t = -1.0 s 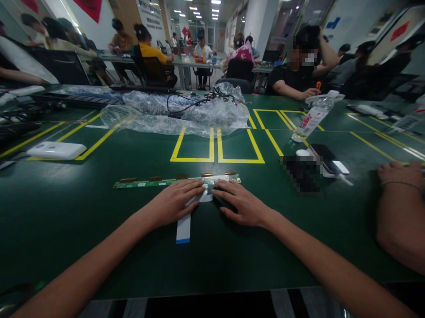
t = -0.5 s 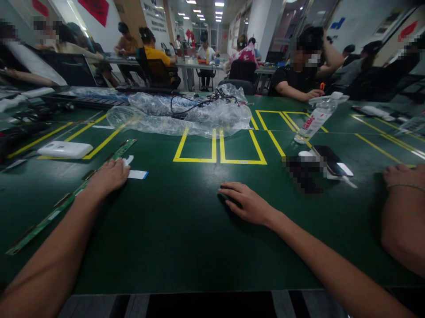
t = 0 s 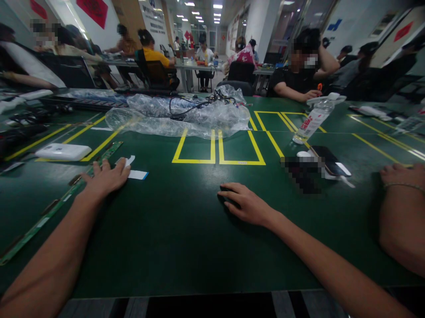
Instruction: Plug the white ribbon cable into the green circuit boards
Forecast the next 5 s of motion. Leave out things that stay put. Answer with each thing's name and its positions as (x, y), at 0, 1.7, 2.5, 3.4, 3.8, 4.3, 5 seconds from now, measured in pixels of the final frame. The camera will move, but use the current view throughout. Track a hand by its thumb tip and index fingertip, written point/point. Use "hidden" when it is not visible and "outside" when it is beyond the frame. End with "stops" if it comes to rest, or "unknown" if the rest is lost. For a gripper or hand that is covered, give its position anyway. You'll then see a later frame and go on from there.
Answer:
long green circuit board: (75, 188) (87, 189) (189, 187) stops
white ribbon cable with blue tip: (129, 173) (199, 220) stops
left hand: (131, 165)/(125, 158) (140, 165)/(136, 168) (207, 216)/(213, 195) (203, 213)/(210, 199) (203, 211)/(209, 198) (199, 207)/(209, 199) (199, 208)/(209, 199)
right hand: (227, 205)/(217, 194) (225, 208)/(213, 195) (221, 214)/(212, 196) (226, 205)/(218, 200) stops

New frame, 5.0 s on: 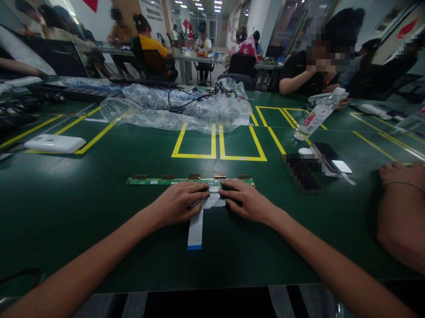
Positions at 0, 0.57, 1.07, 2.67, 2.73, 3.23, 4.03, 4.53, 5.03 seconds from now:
long green circuit board: (190, 181) (190, 181) (190, 181) (69, 176) (69, 176) (69, 176) (163, 167) (191, 176) (193, 176)
white ribbon cable with blue tip: (198, 216) (195, 215) (198, 215) (150, 172) (169, 180) (201, 211) (201, 211) (203, 211) (204, 210)
left hand: (201, 203)/(211, 194) (201, 203)/(212, 193) (202, 204)/(211, 193) (155, 164)/(151, 156) (173, 171)/(173, 160) (197, 183)/(199, 168) (194, 187)/(188, 169) (212, 204)/(214, 183) (207, 205)/(210, 181)

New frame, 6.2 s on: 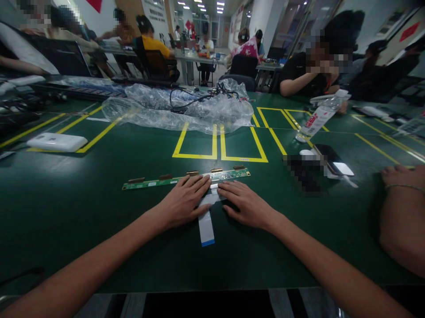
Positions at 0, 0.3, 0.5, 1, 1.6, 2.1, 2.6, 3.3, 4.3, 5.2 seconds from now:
left hand: (211, 205)/(212, 181) (207, 201)/(205, 178) (207, 203)/(199, 178) (211, 202)/(210, 179) (212, 205)/(214, 183) (212, 206)/(214, 182) (212, 203)/(214, 182) (207, 206)/(213, 191) stops

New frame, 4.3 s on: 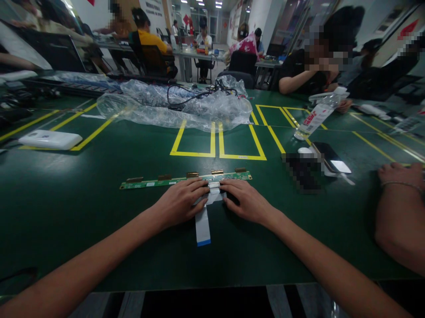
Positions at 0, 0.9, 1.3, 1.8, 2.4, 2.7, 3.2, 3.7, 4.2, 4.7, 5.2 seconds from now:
long green circuit board: (186, 179) (182, 181) (186, 179) (187, 179) (187, 179) (187, 179) (113, 181) (74, 178) (69, 179) stops
white ribbon cable with blue tip: (203, 213) (208, 210) (202, 210) (201, 210) (201, 210) (201, 210) (152, 174) (123, 165) (149, 171) (199, 206) (200, 206)
left hand: (205, 200)/(210, 189) (204, 200)/(211, 187) (202, 198)/(211, 188) (201, 200)/(211, 189) (203, 198)/(210, 189) (206, 196)/(212, 185) (156, 166)/(153, 156) (124, 155)/(118, 149) (151, 163)/(145, 154) (195, 178)/(195, 165) (131, 152)/(108, 154)

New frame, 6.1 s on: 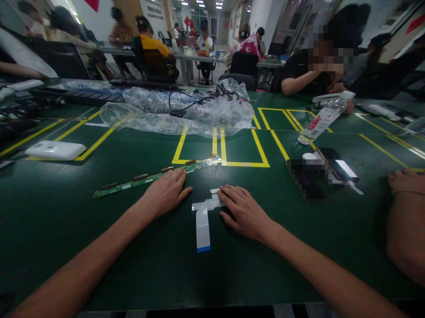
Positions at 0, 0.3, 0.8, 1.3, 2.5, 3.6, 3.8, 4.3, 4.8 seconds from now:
long green circuit board: (160, 176) (192, 187) (190, 192) (190, 191) (179, 197) (77, 194) (78, 195) (78, 195) (102, 190)
white ribbon cable with blue tip: (203, 217) (201, 222) (199, 220) (201, 220) (196, 222) (132, 173) (152, 177) (204, 223) (204, 223)
left hand: (191, 189)/(187, 173) (213, 213)/(216, 191) (209, 208)/(213, 194) (213, 214)/(213, 192) (207, 204)/(216, 191) (126, 163)/(113, 159) (152, 168)/(147, 161) (198, 190)/(199, 177) (155, 169)/(137, 162)
right hand: (220, 214)/(216, 193) (221, 217)/(215, 194) (220, 215)/(215, 194) (226, 211)/(218, 195) (222, 217)/(213, 194) (231, 207)/(221, 195) (231, 206)/(222, 195) (224, 216)/(214, 198) (226, 215)/(218, 197)

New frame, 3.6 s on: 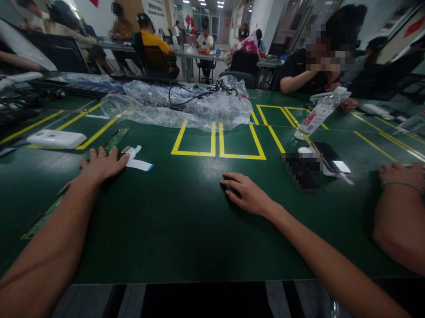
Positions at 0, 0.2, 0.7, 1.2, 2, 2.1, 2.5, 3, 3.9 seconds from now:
long green circuit board: (81, 176) (82, 177) (82, 177) (105, 172) (189, 176) (189, 176) (188, 176) (189, 176) (85, 166)
white ribbon cable with blue tip: (133, 162) (152, 166) (202, 207) (202, 207) (202, 211) (204, 212) (202, 209) (200, 208) (133, 158)
left hand: (128, 152)/(115, 148) (153, 156)/(147, 150) (197, 177)/(198, 166) (156, 157)/(138, 152) (212, 208)/(216, 186) (211, 209)/(216, 187) (210, 207)/(214, 186) (209, 202)/(213, 185) (135, 155)/(141, 160)
right hand: (228, 193)/(219, 182) (228, 192)/(219, 182) (222, 201)/(212, 185) (224, 200)/(216, 183) (222, 200)/(215, 185) (222, 199)/(215, 185) (224, 196)/(216, 184) (226, 196)/(217, 185) (229, 193)/(218, 184)

